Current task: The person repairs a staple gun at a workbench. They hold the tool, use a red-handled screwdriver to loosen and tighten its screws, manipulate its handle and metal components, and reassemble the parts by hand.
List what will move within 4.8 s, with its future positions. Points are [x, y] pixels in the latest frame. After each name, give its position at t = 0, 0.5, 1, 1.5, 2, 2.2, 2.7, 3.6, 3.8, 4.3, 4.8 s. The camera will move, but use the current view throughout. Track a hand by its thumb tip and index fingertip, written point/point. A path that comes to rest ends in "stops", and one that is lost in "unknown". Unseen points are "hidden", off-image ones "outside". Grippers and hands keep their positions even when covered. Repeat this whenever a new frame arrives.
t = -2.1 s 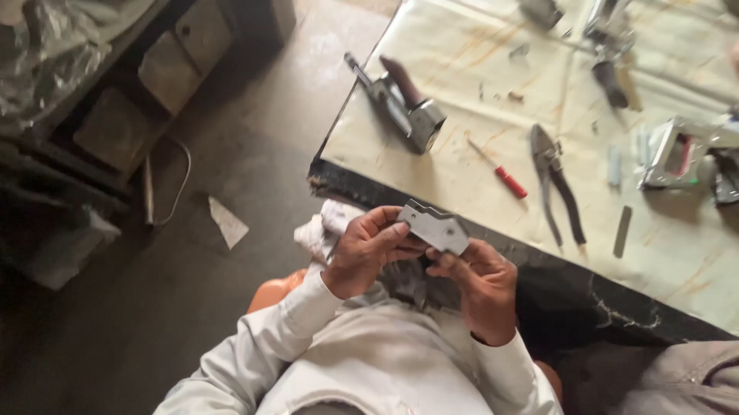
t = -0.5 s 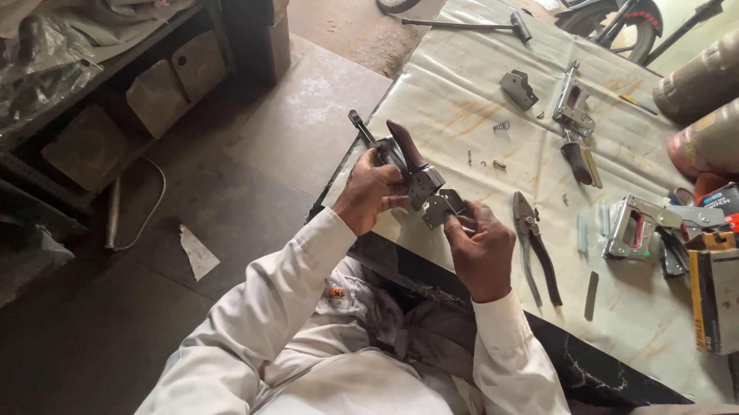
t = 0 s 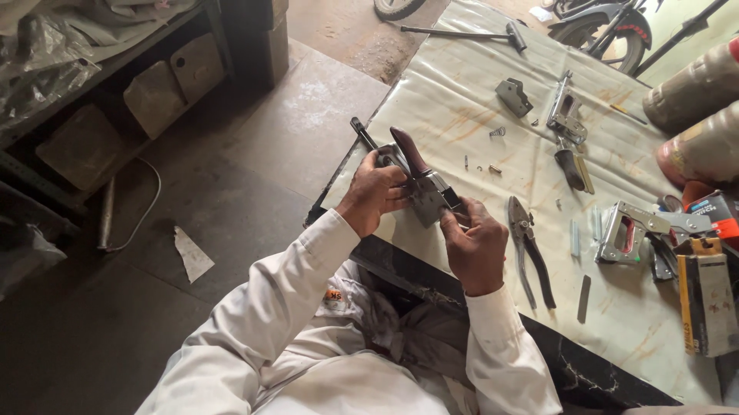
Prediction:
silver staple gun with dark handle: [401, 167] [397, 166] [400, 168] [399, 166] [398, 163] [406, 166] [409, 164] [408, 167] [412, 164] stops
silver metal front cover: [434, 201] [433, 193] [430, 194] [432, 191] [429, 189] [440, 186] [437, 200] [426, 209] [429, 209] [431, 209] [438, 207]
left hand: [402, 173]/[395, 152] [418, 166]/[385, 141] [434, 169]/[377, 140] [436, 171]/[382, 134] [431, 162]/[376, 138] [402, 156]/[375, 141] [402, 166]/[410, 176] [369, 155]/[397, 181] [374, 153]/[400, 180] [378, 162]/[403, 180] [377, 164]/[404, 186]
right hand: [444, 211]/[457, 195] [445, 200]/[455, 186] [440, 199]/[449, 185] [437, 194]/[448, 180] [432, 177]/[440, 166] [453, 164]/[449, 163] [464, 177]/[447, 178] [452, 196]/[438, 190] [456, 195]/[441, 186] [457, 198]/[444, 186] [432, 221]/[442, 194]

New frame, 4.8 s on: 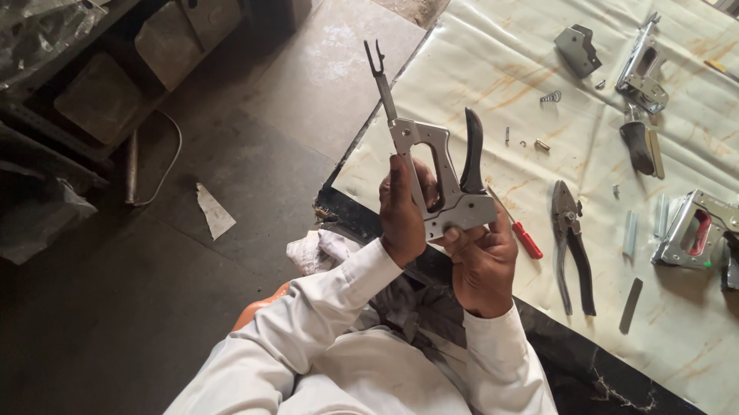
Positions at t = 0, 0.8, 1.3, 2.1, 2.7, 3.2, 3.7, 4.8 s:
red-handled screwdriver: [518, 231] [547, 234] [477, 270] [458, 250] [550, 251] [533, 217] stops
thin metal pin: [507, 136] [507, 136] [507, 136] [507, 136] [507, 136] [513, 143] [519, 152] hidden
right hand: [453, 230]/[469, 196] [545, 247]/[555, 241] [471, 291]/[482, 274] [457, 268]/[460, 252] [575, 248]/[586, 236] [513, 146]/[520, 153] [529, 160]/[526, 152] [444, 238]/[447, 231]

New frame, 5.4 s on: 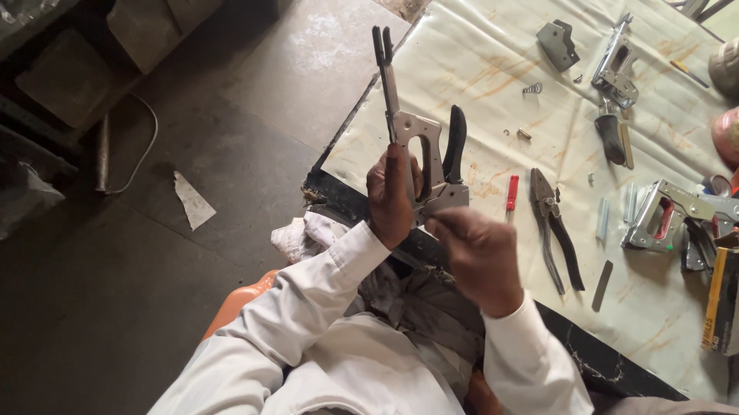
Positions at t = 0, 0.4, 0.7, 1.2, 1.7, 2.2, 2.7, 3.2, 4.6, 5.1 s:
silver staple gun with dark handle: [424, 159] [426, 160] [427, 158] [432, 160] [427, 162] [449, 167] [448, 171] [454, 184] [450, 194] [447, 190]
silver metal front cover: [447, 198] [449, 199] [448, 196] [452, 199] [453, 203] [483, 202] [483, 192] [496, 196] [498, 186] [495, 183]
left hand: [389, 148]/[410, 174] [394, 148]/[413, 176] [400, 148]/[414, 176] [401, 144]/[416, 174] [393, 142]/[416, 169] [457, 174]/[453, 191] [458, 183]/[455, 192] [467, 200]/[465, 196] [455, 212]/[459, 180] [450, 206]/[450, 176]
right hand: [428, 228]/[428, 220] [430, 230]/[434, 213] [429, 224]/[429, 211] [435, 223]/[432, 208] [450, 226]/[440, 205] [476, 221]/[481, 199] [467, 220]/[464, 218] [461, 219]/[466, 221] stops

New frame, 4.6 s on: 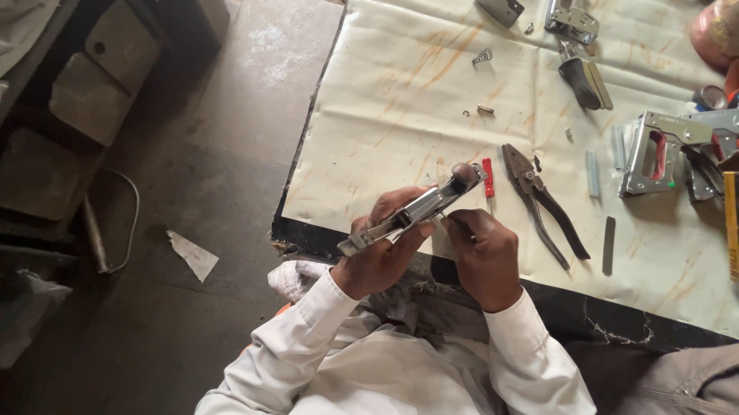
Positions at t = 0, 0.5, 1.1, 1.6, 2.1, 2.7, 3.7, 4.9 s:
silver staple gun with dark handle: [418, 207] [416, 202] [411, 196] [415, 195] [412, 195] [430, 209] [434, 218] [434, 213]
silver metal front cover: [468, 184] [465, 180] [467, 181] [464, 172] [463, 164] [468, 161] stops
red-handled screwdriver: [488, 188] [488, 188] [488, 188] [488, 188] [488, 188] [488, 188] [493, 253] [543, 211]
thin metal pin: [443, 216] [442, 214] [443, 214] [438, 208] [440, 202] [447, 213] [459, 211] [462, 206]
left hand: [429, 226]/[423, 190] [423, 218]/[415, 184] [416, 216]/[414, 183] [421, 212]/[417, 180] [422, 212]/[416, 180] [429, 232]/[422, 184] [439, 244]/[429, 197] [436, 238]/[426, 192]
right hand: [449, 223]/[451, 217] [448, 222]/[448, 216] [450, 223]/[449, 210] [449, 221]/[456, 200] [449, 219]/[454, 192] [456, 220]/[455, 214] [481, 251]/[493, 238] [554, 197]/[555, 170]

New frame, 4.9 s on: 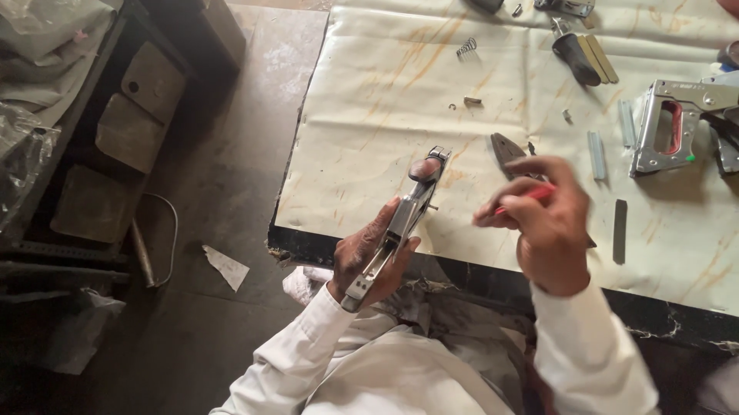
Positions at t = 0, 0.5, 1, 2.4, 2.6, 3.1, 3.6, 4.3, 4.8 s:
silver staple gun with dark handle: [405, 217] [401, 211] [403, 215] [401, 215] [400, 214] [397, 211] [372, 190] [367, 195] [369, 200]
silver metal front cover: [436, 161] [432, 157] [436, 154] [433, 152] [432, 150] [432, 151] [418, 177] [419, 191] [422, 192]
red-handled screwdriver: [514, 205] [471, 217] [479, 269] [479, 274] [477, 272] [477, 276] [488, 274] [482, 274] [477, 281]
left hand: [414, 240]/[390, 198] [416, 238]/[387, 192] [414, 241]/[388, 196] [417, 240]/[389, 195] [415, 239]/[387, 193] [410, 234]/[383, 189] [375, 203]/[367, 170] [358, 193]/[367, 176] [367, 196]/[370, 176]
right hand: [524, 190]/[525, 161] [438, 212]/[441, 209] [438, 218]/[443, 215] [436, 214]/[436, 210] [438, 214]/[440, 209] [438, 209]/[440, 210] [439, 196]/[436, 186] [426, 198]/[422, 205] [445, 189]/[440, 193]

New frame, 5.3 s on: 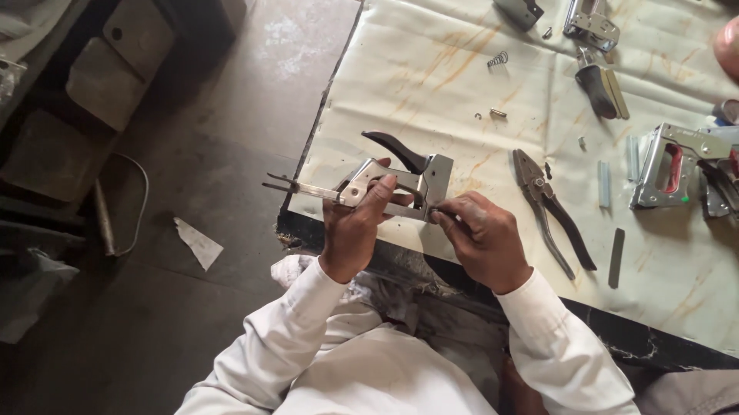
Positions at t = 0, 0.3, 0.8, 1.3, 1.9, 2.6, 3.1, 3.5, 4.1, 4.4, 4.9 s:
silver staple gun with dark handle: [387, 186] [387, 189] [387, 184] [377, 179] [378, 204] [390, 207] [391, 208] [392, 208] [390, 206] [386, 199] [389, 219]
silver metal front cover: [436, 186] [435, 189] [442, 193] [425, 239] [409, 254] [420, 254] [420, 255] [419, 254] [412, 257] [411, 252] [423, 280]
red-handled screwdriver: [498, 288] [508, 292] [524, 298] [498, 302] [474, 317] hidden hidden hidden hidden hidden hidden
thin metal pin: hidden hidden [487, 201] [447, 216] [440, 235] [457, 238] [454, 241] [451, 241] [437, 241] [459, 229] [492, 210]
left hand: [386, 181]/[388, 164] [388, 184]/[389, 166] [383, 175]/[387, 176] [322, 126]/[373, 165] [338, 127]/[383, 190] [353, 128]/[400, 193] [353, 131]/[400, 197] [357, 131]/[403, 196] [362, 132]/[403, 198] [356, 122]/[402, 180] [340, 126]/[394, 196]
right hand: [435, 220]/[436, 208] [438, 225]/[439, 217] [500, 202]/[498, 201] [461, 216]/[454, 214] [443, 239]/[441, 233] [452, 246]/[454, 235] [446, 255]/[449, 240] [442, 255]/[447, 243] [437, 254]/[439, 245] [468, 238]/[467, 235] [444, 273]/[443, 241]

